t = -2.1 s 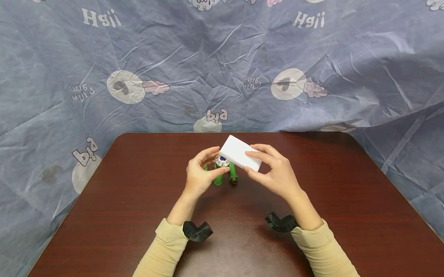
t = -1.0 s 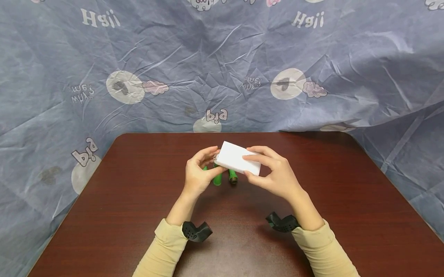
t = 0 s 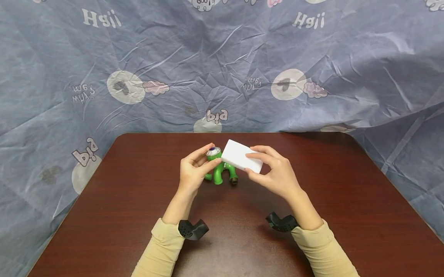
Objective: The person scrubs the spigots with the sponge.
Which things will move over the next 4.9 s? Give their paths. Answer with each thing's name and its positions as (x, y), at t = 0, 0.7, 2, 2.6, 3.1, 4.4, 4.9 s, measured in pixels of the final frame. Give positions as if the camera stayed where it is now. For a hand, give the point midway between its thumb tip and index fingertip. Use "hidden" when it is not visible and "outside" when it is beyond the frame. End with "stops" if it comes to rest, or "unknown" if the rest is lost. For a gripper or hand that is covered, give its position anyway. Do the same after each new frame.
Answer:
white rectangular sponge: (242, 157) (244, 155) (251, 149) (243, 152) (238, 155) (251, 145) (251, 146)
green spigot: (218, 162) (221, 161) (225, 162) (224, 159) (226, 163) (224, 154) (222, 150)
left hand: (221, 153) (221, 156) (220, 160) (223, 161) (228, 165) (221, 159) (219, 155)
right hand: (252, 164) (255, 162) (262, 156) (253, 161) (248, 162) (261, 152) (260, 153)

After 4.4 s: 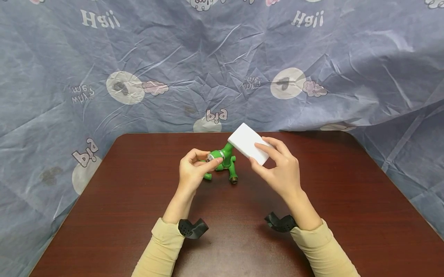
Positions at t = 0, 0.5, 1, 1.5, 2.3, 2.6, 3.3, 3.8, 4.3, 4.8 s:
green spigot: (223, 154) (221, 149) (222, 154) (223, 158) (223, 154) (220, 148) (218, 145) (221, 146) (222, 147) (218, 143)
left hand: (220, 158) (218, 155) (226, 159) (227, 161) (226, 159) (223, 156) (222, 154) (223, 153) (222, 150) (217, 148)

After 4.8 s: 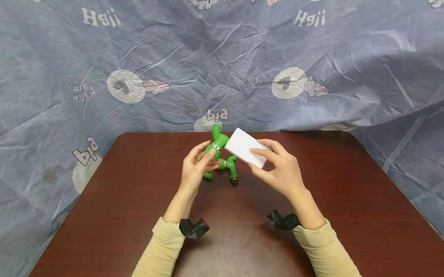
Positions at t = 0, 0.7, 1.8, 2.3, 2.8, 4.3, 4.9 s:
white rectangular sponge: (246, 148) (244, 148) (234, 156) (239, 152) (239, 151) (244, 155) (244, 152)
green spigot: (219, 142) (219, 143) (212, 155) (219, 157) (220, 157) (215, 155) (225, 160)
left hand: (218, 147) (217, 148) (222, 155) (225, 157) stops
right hand: (257, 158) (255, 158) (245, 165) (248, 162) (250, 161) (256, 162) (255, 160)

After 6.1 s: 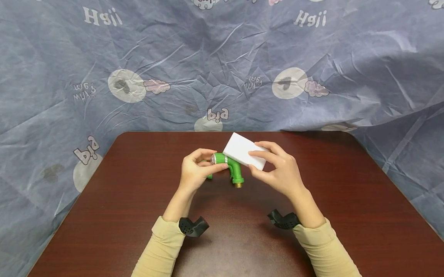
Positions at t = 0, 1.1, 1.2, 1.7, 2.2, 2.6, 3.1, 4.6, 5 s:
white rectangular sponge: (245, 152) (247, 159) (247, 159) (248, 155) (245, 156) (241, 155) (239, 152) (261, 141) (265, 145)
green spigot: (228, 161) (222, 152) (222, 152) (219, 150) (221, 151) (218, 155) (229, 163) (183, 146) (176, 152)
left hand: (226, 160) (219, 157) (219, 157) (216, 154) (218, 156) (223, 159) (229, 163) (176, 142) (168, 147)
right hand: (256, 161) (260, 167) (260, 165) (261, 162) (256, 164) (251, 164) (251, 161) (269, 148) (272, 150)

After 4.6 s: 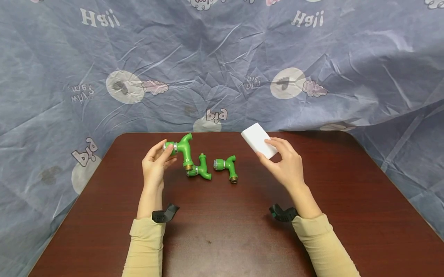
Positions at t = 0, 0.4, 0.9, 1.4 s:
white rectangular sponge: (259, 142) (264, 145) (266, 151) hidden
green spigot: (182, 147) (174, 153) (171, 162) hidden
left hand: (174, 143) (167, 148) (164, 156) unknown

